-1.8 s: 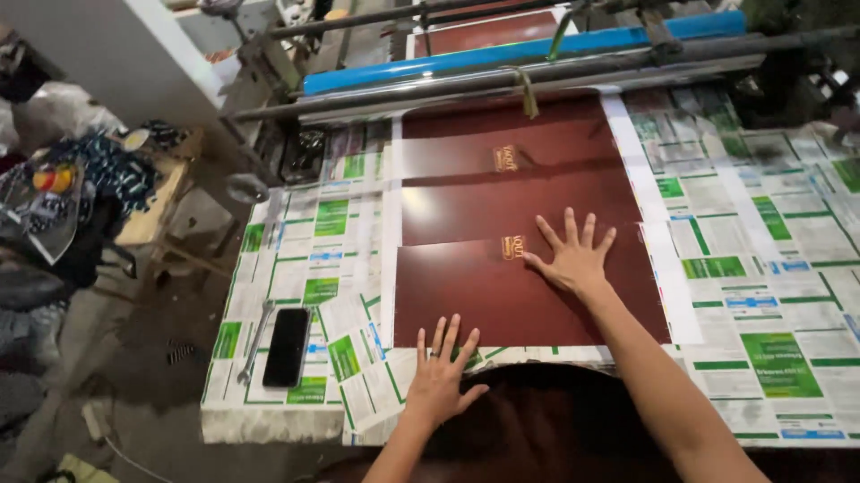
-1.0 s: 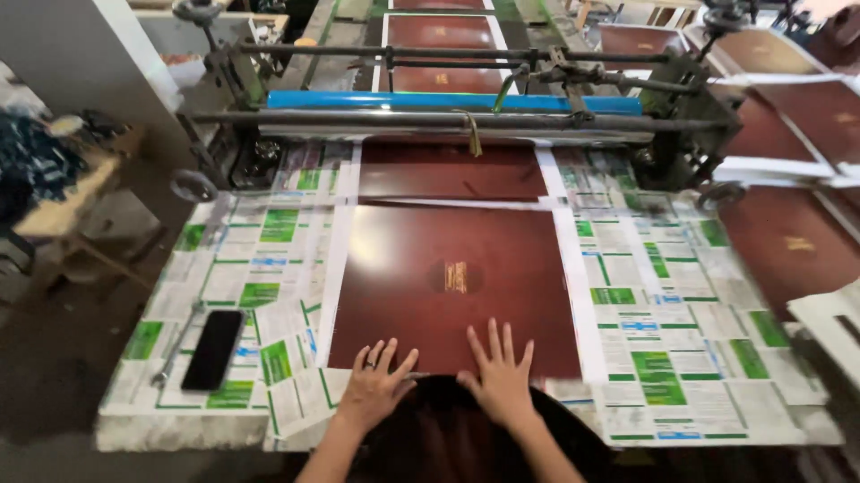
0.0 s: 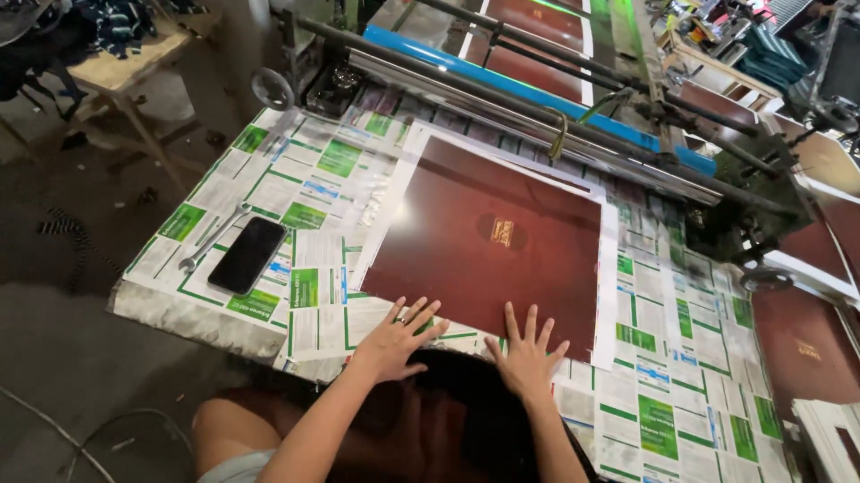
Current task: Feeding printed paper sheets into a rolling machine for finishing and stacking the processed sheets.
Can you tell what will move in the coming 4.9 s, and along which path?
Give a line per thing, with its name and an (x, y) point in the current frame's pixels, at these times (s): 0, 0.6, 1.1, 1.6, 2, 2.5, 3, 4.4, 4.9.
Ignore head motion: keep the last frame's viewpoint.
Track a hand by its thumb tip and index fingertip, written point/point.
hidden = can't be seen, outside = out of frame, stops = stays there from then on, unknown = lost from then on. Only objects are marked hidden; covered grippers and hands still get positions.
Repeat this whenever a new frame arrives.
maroon printed sheet with gold logo: (501, 232) (516, 178) (530, 148) (530, 148) (530, 148) hidden hidden hidden hidden
maroon printed sheet with gold logo: hidden (495, 250) (495, 250) (508, 267) (521, 246) (504, 218) (503, 180) (571, 75) hidden
maroon printed sheet with gold logo: hidden hidden hidden hidden hidden hidden (496, 270) (512, 277) (524, 247)
left hand: (422, 369)/(447, 322) (424, 364)/(449, 323) (424, 363)/(449, 324) (426, 375)/(458, 351) (426, 374)/(443, 323) (429, 369)/(447, 315) (433, 374)/(447, 322) (433, 384)/(461, 354) (433, 381)/(457, 330)
right hand: (487, 340)/(509, 306) (504, 271)/(525, 241) (487, 285)/(512, 253) (502, 360)/(499, 324) (537, 335)/(529, 307) (489, 316)/(510, 285) (497, 269)/(518, 241) (509, 372)/(498, 338) (499, 339)/(513, 311)

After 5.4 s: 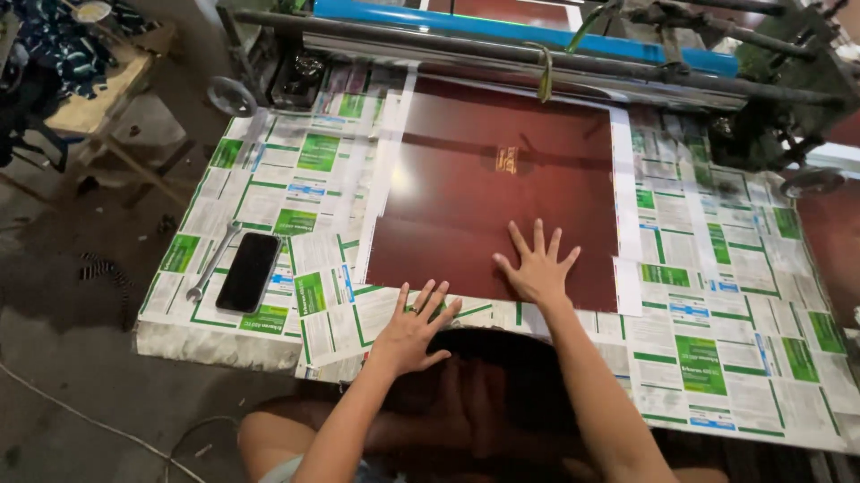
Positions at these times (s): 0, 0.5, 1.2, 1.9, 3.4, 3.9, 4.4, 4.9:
maroon printed sheet with gold logo: (507, 161) (505, 121) (512, 87) (512, 87) hidden hidden hidden hidden
maroon printed sheet with gold logo: hidden (494, 224) (494, 224) (494, 206) (505, 98) (505, 98) (505, 98) hidden
stack of maroon printed sheets: (497, 228) (497, 228) (497, 228) (497, 228) (497, 228) (491, 199) (489, 203) (494, 217)
left hand: (447, 354)/(459, 299) (450, 349)/(458, 294) (446, 345)/(457, 308) (446, 363)/(465, 307) (454, 360)/(469, 306) (379, 211)/(347, 203) (383, 219)/(354, 212) (385, 232)/(357, 226)
right hand: (495, 259)/(513, 224) (497, 215)/(514, 182) (496, 325)/(503, 279) (503, 306)/(518, 267) (519, 214)/(544, 178) (616, 218)/(625, 236) (606, 228)/(624, 228) (605, 241)/(629, 242)

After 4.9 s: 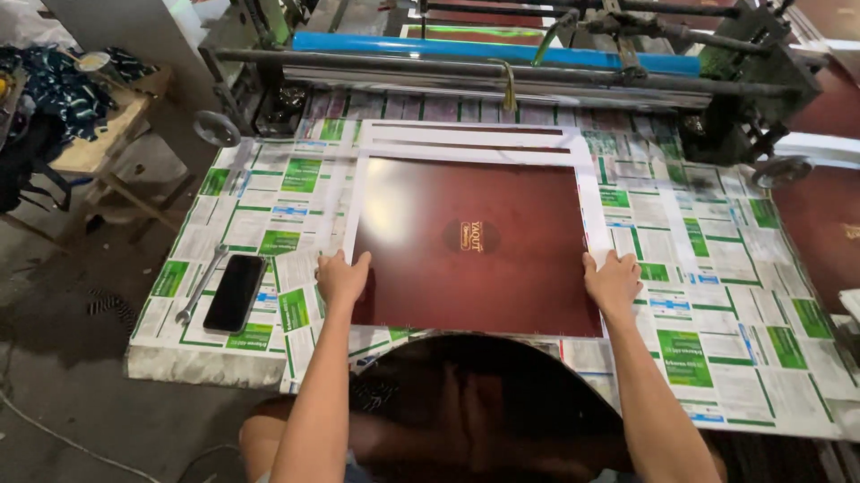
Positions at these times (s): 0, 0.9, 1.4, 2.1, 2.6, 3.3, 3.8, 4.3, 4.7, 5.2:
maroon printed sheet with gold logo: (472, 236) (469, 227) (469, 202) (471, 135) (470, 118) (470, 118) hidden hidden hidden hidden
maroon printed sheet with gold logo: hidden hidden hidden (469, 239) (469, 239) (469, 239) (472, 205) (479, 166) (475, 146) (474, 116)
left hand: (367, 256)/(341, 252) (423, 361)/(437, 324) (429, 363)/(442, 313) (431, 359)/(442, 312) (432, 359)/(443, 314) (434, 351)/(444, 313) (435, 368)/(446, 314) stops
right hand: (586, 254)/(611, 254) (537, 297)/(518, 268) (486, 303)/(502, 262) (481, 225)/(501, 193) (477, 227)/(501, 192) (492, 327)/(478, 292) (483, 306)/(484, 276) (476, 265)/(490, 229) (473, 242)/(489, 207) (460, 245)/(481, 207)

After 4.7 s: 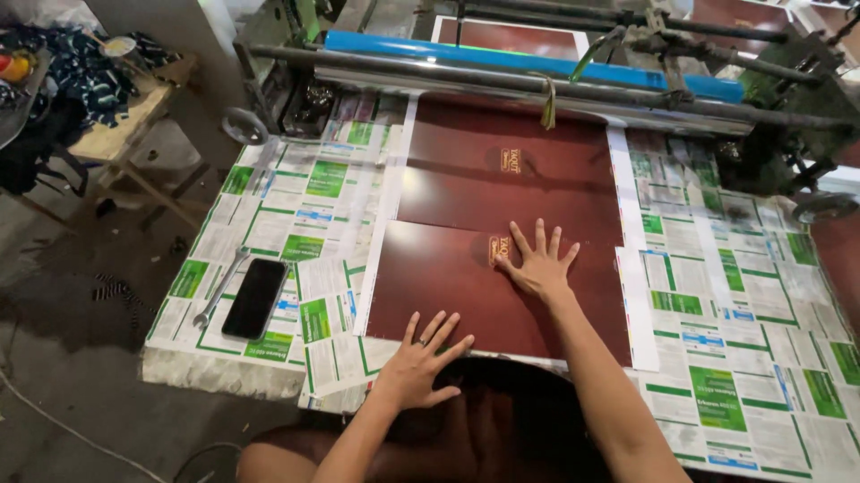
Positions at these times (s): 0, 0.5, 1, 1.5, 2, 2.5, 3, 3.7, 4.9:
maroon printed sheet with gold logo: (511, 161) (513, 130) (513, 130) (513, 130) hidden hidden hidden hidden hidden
maroon printed sheet with gold logo: (500, 271) (500, 271) (500, 271) (509, 245) (504, 211) (503, 168) (510, 133) (510, 133) hidden
maroon printed sheet with gold logo: hidden hidden hidden hidden hidden (495, 268) (495, 268) (503, 263) (505, 208)
right hand: (497, 258)/(515, 221) (483, 261)/(507, 221) (514, 353)/(506, 316) (543, 317)/(525, 287) (500, 314)/(517, 275) (504, 264)/(520, 229) (501, 250)/(524, 217) (528, 338)/(514, 319) (502, 300)/(518, 265)

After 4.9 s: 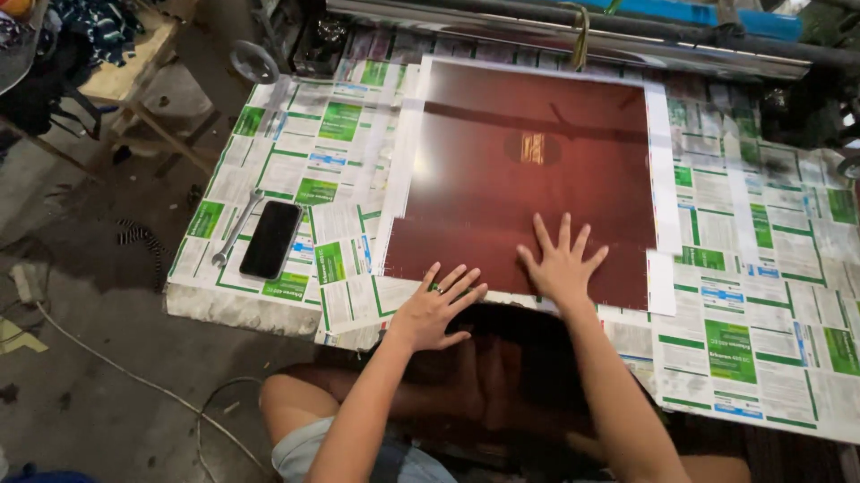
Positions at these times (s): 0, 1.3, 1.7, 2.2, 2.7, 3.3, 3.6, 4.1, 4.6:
maroon printed sheet with gold logo: (532, 150) (542, 62) (542, 62) hidden hidden hidden hidden hidden hidden
maroon printed sheet with gold logo: (511, 262) (511, 262) (540, 187) (520, 163) (519, 113) (532, 72) (532, 72) (532, 72) hidden
maroon printed sheet with gold logo: hidden hidden hidden hidden (501, 208) (501, 208) (501, 208) (525, 216) (528, 184)
left hand: (467, 336)/(482, 285) (467, 336)/(486, 293) (466, 357)/(496, 317) (468, 343)/(485, 284) (467, 341)/(482, 284) (467, 339)/(485, 285) (467, 340)/(485, 289) (464, 352)/(493, 316) (470, 345)/(483, 289)
right hand: (519, 252)/(538, 217) (504, 310)/(522, 262) (573, 269)/(551, 238) (510, 281)/(531, 242) (515, 221)/(536, 184) (513, 202)/(542, 163) (507, 304)/(521, 258) (558, 264)/(535, 247) (519, 289)/(538, 252)

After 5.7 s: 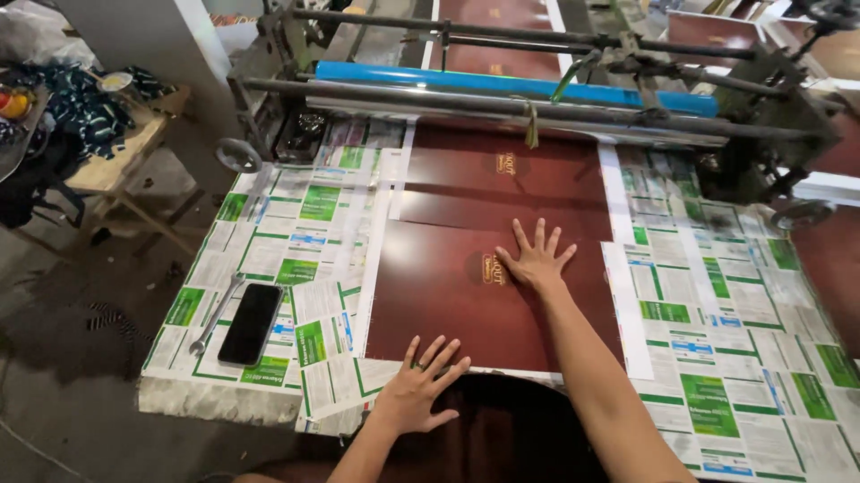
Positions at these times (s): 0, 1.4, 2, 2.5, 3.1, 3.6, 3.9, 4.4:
maroon printed sheet with gold logo: (505, 166) (511, 71) hidden hidden hidden hidden hidden hidden
maroon printed sheet with gold logo: (493, 276) (506, 266) (500, 223) (475, 201) (481, 177) (481, 177) (481, 177) hidden
maroon printed sheet with gold logo: hidden hidden (466, 320) (466, 320) (466, 320) (466, 320) (466, 320) (514, 278)
right hand: (496, 252)/(518, 221) (532, 320)/(533, 296) (508, 313)/(524, 276) (513, 272)/(527, 241) (506, 275)/(524, 242) (509, 368)/(520, 322) (507, 374)/(516, 328) (527, 347)/(527, 317)

